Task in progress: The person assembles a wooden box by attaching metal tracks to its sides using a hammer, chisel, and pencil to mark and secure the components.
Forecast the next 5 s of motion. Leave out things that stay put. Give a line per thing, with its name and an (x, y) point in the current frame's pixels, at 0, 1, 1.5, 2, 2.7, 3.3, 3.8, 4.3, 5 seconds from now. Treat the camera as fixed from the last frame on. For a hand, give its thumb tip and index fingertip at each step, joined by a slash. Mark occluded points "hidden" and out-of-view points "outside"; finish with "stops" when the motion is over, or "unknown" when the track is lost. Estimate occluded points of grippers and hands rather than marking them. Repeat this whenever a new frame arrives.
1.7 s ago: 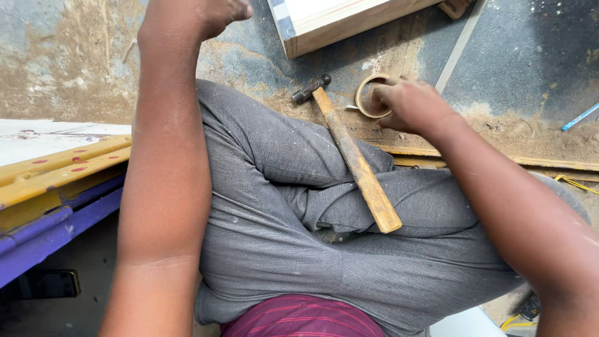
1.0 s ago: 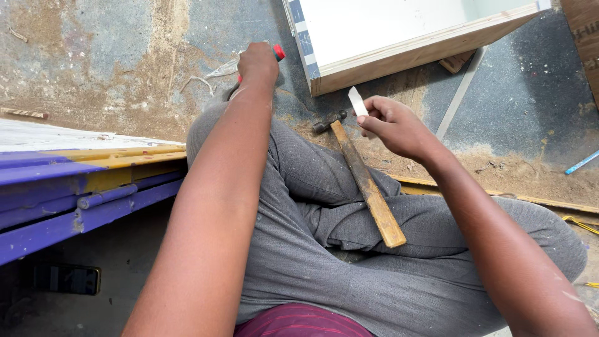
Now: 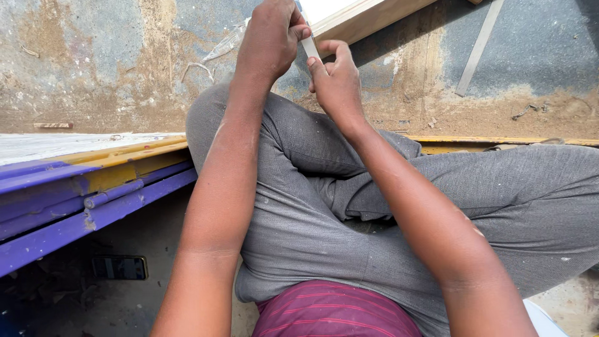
roll of masking tape: (326, 64) hidden hidden hidden hidden (577, 93) stops
wooden box with white interior: (356, 11) (356, 11) (356, 11) (356, 11) outside outside outside outside outside
small wooden block: outside outside outside outside outside outside outside (558, 3) outside
long dark thin strip: (480, 45) (480, 45) (480, 45) (480, 45) (480, 45) (480, 45) (480, 45) (480, 45) outside
left hand: (308, 28)/(297, 30) (313, 14)/(305, 20) (315, 25)/(303, 24) (319, 48)/(307, 36) (308, 39)/(309, 32) (438, 1)/outside outside outside outside
right hand: (312, 60)/(321, 53) (309, 42)/(309, 62) (309, 45)/(310, 62) (309, 39)/(308, 56) outside (510, 2)/outside (456, 12)/outside (525, 27)/outside outside/(542, 6)

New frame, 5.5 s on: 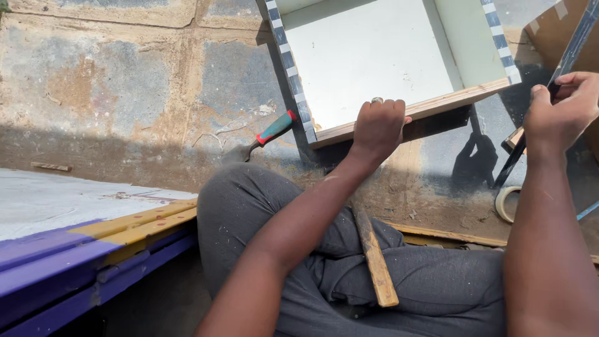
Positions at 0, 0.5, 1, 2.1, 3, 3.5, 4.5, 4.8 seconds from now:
hammer with wooden handle: (367, 236) (367, 236) (367, 236) (367, 236) (367, 236) (367, 236) (376, 230) (459, 293)
wooden box with white interior: (384, 54) (377, 91) stops
small wooden block: (514, 142) (514, 142) (514, 142) (514, 142) (520, 138) (434, 174) (429, 170) (429, 170)
long dark thin strip: (554, 86) (493, 105) (497, 132) (404, 131) (347, 165) (341, 162) stops
left hand: (411, 119)/(393, 120) (410, 54)/(403, 2) (378, 115)/(376, 78) (370, 123)/(380, 114) (408, 174)/(404, 163) (398, 174)/(393, 165) (403, 170)/(403, 166) (397, 163)/(401, 164)
right hand: (541, 88)/(560, 84) (504, 127)/(494, 115) (491, 141)/(488, 116) (422, 145)/(438, 135) (515, 119)/(530, 125) (430, 182)/(439, 161) (370, 240)/(383, 221) (432, 292)/(439, 256)

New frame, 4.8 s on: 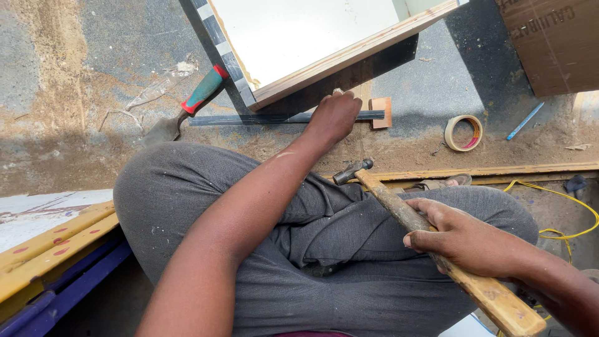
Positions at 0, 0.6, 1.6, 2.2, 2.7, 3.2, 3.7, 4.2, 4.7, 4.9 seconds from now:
hammer with wooden handle: (426, 234) (455, 153) (561, 172) (545, 184) (539, 196) (538, 208) (532, 213) (587, 206) (586, 206) (570, 145)
long dark thin strip: (285, 118) (304, 122) stops
chisel with green and red handle: (188, 110) (183, 103) hidden (477, 107) (475, 113) (476, 115) (477, 118) (474, 109) (472, 107) (467, 105)
left hand: (348, 110)/(352, 110) (189, 82)/(178, 62) unknown
right hand: (400, 237)/(401, 199) (440, 142)/(430, 146) (540, 145)/(528, 143) (534, 154)/(526, 159) (528, 156)/(518, 162) (525, 162)/(512, 168) (529, 184)/(514, 189) (566, 191)/(574, 193) (573, 199)/(586, 200) (561, 174)/(570, 177)

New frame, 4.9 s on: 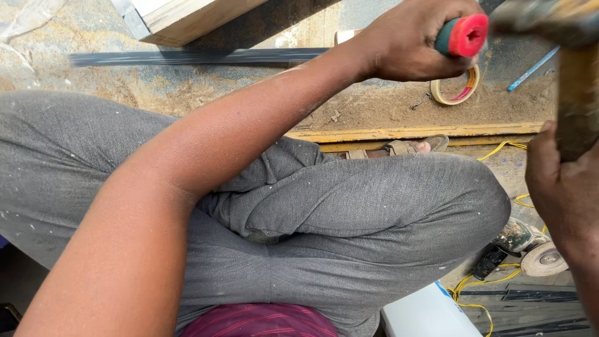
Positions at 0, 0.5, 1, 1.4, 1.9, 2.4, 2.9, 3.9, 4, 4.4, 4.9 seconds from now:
hammer with wooden handle: (578, 103) (531, 65) (482, 66) (482, 74) stops
long dark thin strip: (213, 57) (213, 57) (213, 57) (213, 57) outside outside outside outside outside outside outside
chisel with green and red handle: (454, 37) outside outside stops
blue pencil: (534, 68) (534, 68) (534, 68) (534, 68) (545, 47) (509, 22) (330, 48) outside outside outside outside
left hand: (471, 67)/(476, 37) outside (388, 94)/(391, 91) (94, 50)/(79, 35) (100, 72)/(106, 54) (95, 48)/(93, 34) outside outside outside outside outside
right hand: (558, 137)/(569, 140) (516, 87)/(520, 89) (465, 68)/(472, 71) (547, 62)/(552, 60) (528, 57)/(549, 39) (495, 44)/(503, 19) (311, 58)/(311, 40) outside outside outside outside

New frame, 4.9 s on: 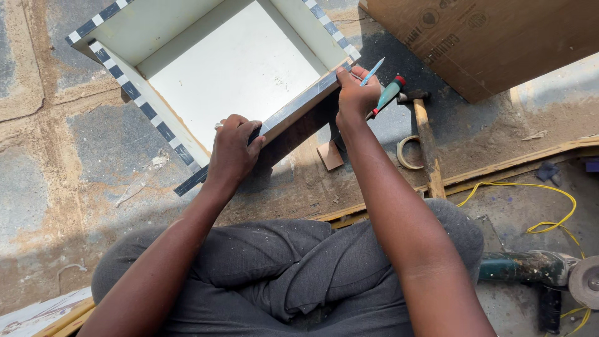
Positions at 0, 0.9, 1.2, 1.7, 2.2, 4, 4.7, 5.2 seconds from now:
long dark thin strip: (266, 127) (270, 124) (270, 123) (281, 118) (275, 120) (267, 181) (263, 187) (273, 192)
blue pencil: (371, 74) (372, 70) (370, 73) (371, 81) (364, 82) (475, 94) (389, 143) (362, 148)
left hand: (265, 140)/(258, 125) (269, 137)/(263, 124) (264, 135)/(260, 132) (267, 134)/(266, 134) (263, 140)/(260, 126) (263, 187)/(264, 186) (282, 179)/(273, 171) (290, 190)/(282, 179)
right hand: (340, 66)/(354, 63) (345, 62)/(348, 65) (348, 60)/(348, 65) (364, 62)/(363, 68) (343, 69)/(345, 78) (502, 50)/(487, 53) (387, 136)/(389, 135) (388, 134)/(392, 132)

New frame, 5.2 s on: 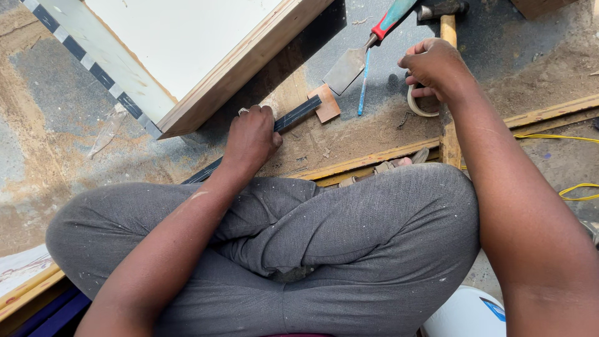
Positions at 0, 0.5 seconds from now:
long dark thin strip: (251, 140) (282, 133)
left hand: (275, 137)/(264, 124) (331, 74)/(318, 59)
right hand: (401, 62)/(407, 59) outside

